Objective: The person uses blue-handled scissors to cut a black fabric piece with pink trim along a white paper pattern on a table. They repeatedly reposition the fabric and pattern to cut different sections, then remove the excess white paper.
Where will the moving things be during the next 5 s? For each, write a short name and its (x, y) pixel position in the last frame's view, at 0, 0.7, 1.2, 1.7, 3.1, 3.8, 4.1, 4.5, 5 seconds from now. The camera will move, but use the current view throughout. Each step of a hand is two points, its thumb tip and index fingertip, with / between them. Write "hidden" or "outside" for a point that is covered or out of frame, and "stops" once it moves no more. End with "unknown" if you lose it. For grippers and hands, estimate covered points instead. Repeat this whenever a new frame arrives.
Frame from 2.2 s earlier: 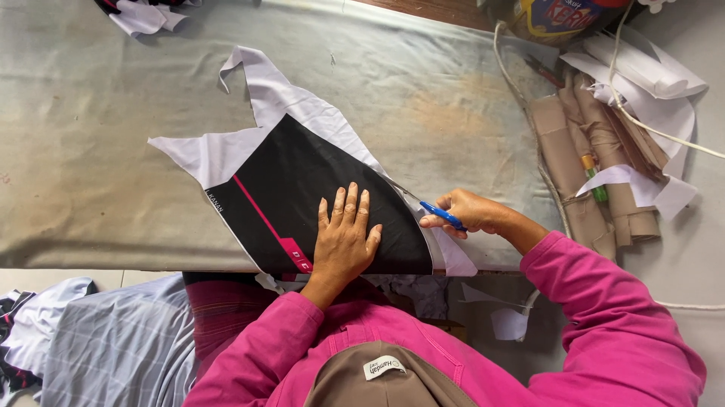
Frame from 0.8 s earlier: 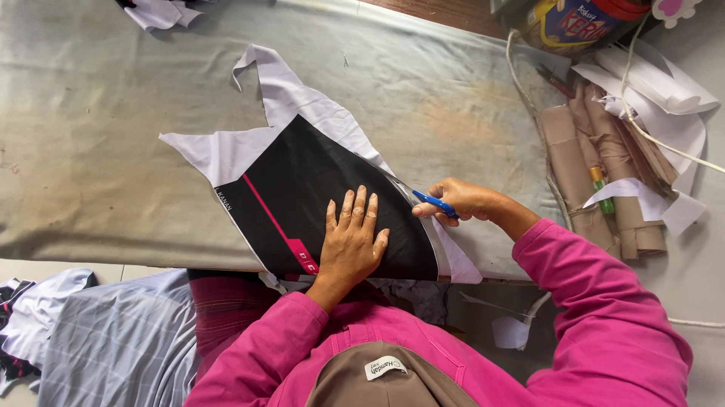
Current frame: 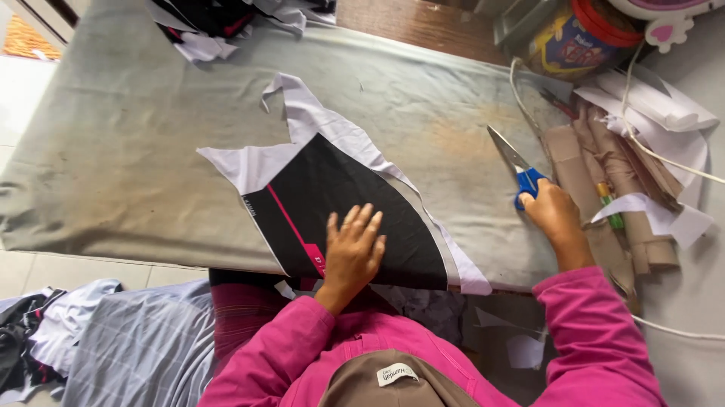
black fabric piece with pink stripe and white edges: (328, 203) (329, 207) (355, 174) (342, 180) (324, 240) (333, 236) (325, 230) (342, 238) (351, 225)
left hand: (379, 236)/(375, 211) (264, 187)/(243, 182) (329, 84)/(329, 68) (261, 194)/(236, 184) (256, 256)/(248, 263) (273, 201)/(269, 198) (261, 141)/(258, 133) (365, 137)/(360, 135) (384, 98)/(383, 99)
right hand: (521, 197)/(536, 186) (328, 121)/(341, 115) (444, 81)/(446, 63) (435, 233)/(444, 224) (381, 273)/(385, 275) (471, 242)/(482, 234) (477, 241)/(481, 238) (477, 270)/(484, 274) (527, 295)/(532, 301)

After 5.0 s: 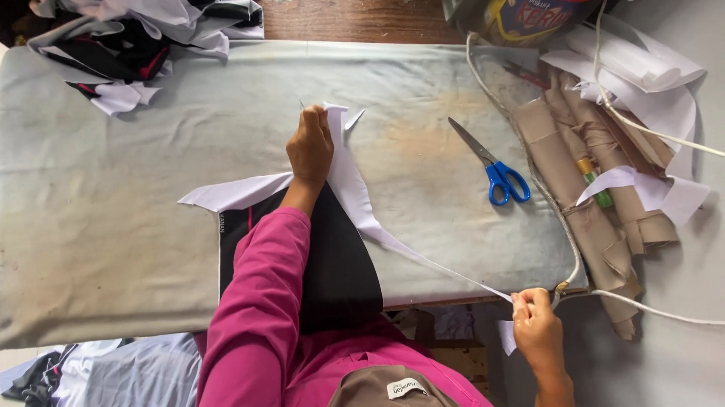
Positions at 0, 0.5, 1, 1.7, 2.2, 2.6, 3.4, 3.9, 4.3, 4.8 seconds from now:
blue-handled scissors: (489, 162) (489, 162) (492, 162) (489, 166) (418, 291) (393, 293) (382, 285) (381, 287) (369, 275) (363, 269)
black fabric piece with pink stripe and white edges: (322, 251) (303, 243) (302, 244) (312, 248) (306, 245) stops
left hand: (322, 116)/(321, 117) (355, 215)/(348, 185) (221, 187)/(218, 168) (291, 196)/(294, 185) (285, 218)/(264, 196) (311, 240)/(291, 213) (308, 242)/(290, 215) unknown
right hand: (516, 300)/(522, 305) (503, 234)/(510, 225) (498, 188)/(512, 176) (503, 196)/(511, 182) (433, 314)/(433, 318) (394, 316)/(404, 327) (387, 304)/(396, 317) (384, 305)/(395, 317) (374, 289)/(383, 303) (367, 282)/(377, 297)

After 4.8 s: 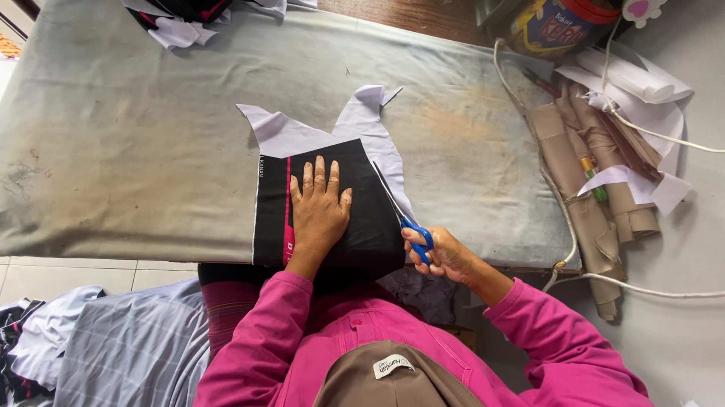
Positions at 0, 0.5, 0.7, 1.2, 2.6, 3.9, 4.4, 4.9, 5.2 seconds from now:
blue-handled scissors: (402, 216) (398, 211) (396, 206) (391, 199) (381, 187) (501, 172) stops
black fabric piece with pink stripe and white edges: (328, 207) (328, 207) (328, 207) (328, 207) (328, 207) (313, 214) (417, 240) (316, 202) (299, 193)
right hand: (404, 230)/(408, 247) (398, 223)/(403, 241) (395, 219)/(400, 236) (391, 210)/(395, 228) (376, 196)/(380, 214) (295, 114)/(304, 104) (551, 185)/(562, 178) (446, 99)/(454, 85) (416, 133)/(416, 120)

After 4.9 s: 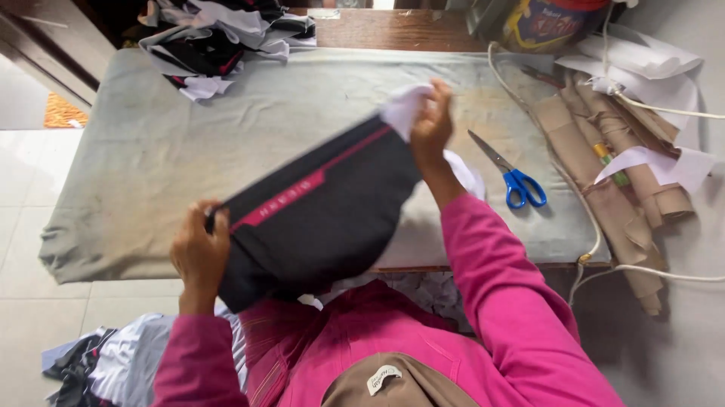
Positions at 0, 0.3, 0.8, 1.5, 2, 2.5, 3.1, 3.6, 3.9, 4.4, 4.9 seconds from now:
black fabric piece with pink stripe and white edges: (322, 215) (313, 209) (313, 213) (324, 232) (360, 226) (327, 216) (320, 227) (321, 228) (314, 228) (304, 225) (313, 217)
left hand: (225, 214)/(215, 207) (278, 236)/(271, 225) (338, 271)/(336, 275) (331, 190)/(332, 188) (383, 151)/(378, 148) (409, 177)/(409, 170) (410, 253)/(413, 220) (374, 260)/(368, 258) (399, 208)/(396, 207) (405, 167)/(407, 159) (423, 168)/(422, 158)
right hand: (428, 106)/(432, 92) (410, 141)/(409, 129) (439, 190)/(438, 171) (427, 199)/(428, 197) (466, 242)/(463, 234) (458, 248)/(459, 235) (434, 266)/(434, 255) (453, 263)/(451, 261) (444, 232)/(459, 217) (448, 223)/(459, 228) (463, 226)/(468, 222)

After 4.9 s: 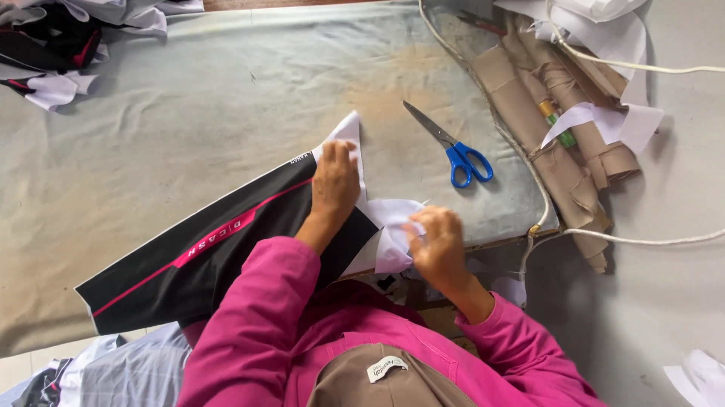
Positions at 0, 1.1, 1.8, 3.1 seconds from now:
blue-handled scissors: (450, 144) (470, 155) (417, 280) (411, 257)
black fabric piece with pink stripe and white edges: (232, 246) (263, 241) (250, 243) (250, 243)
left hand: (356, 162)/(352, 151) (239, 240)/(215, 212) (344, 229)/(327, 198) (343, 231)/(325, 200)
right hand: (406, 228)/(411, 224) (479, 181)/(488, 180) (442, 301)/(433, 316) (427, 281)/(428, 291)

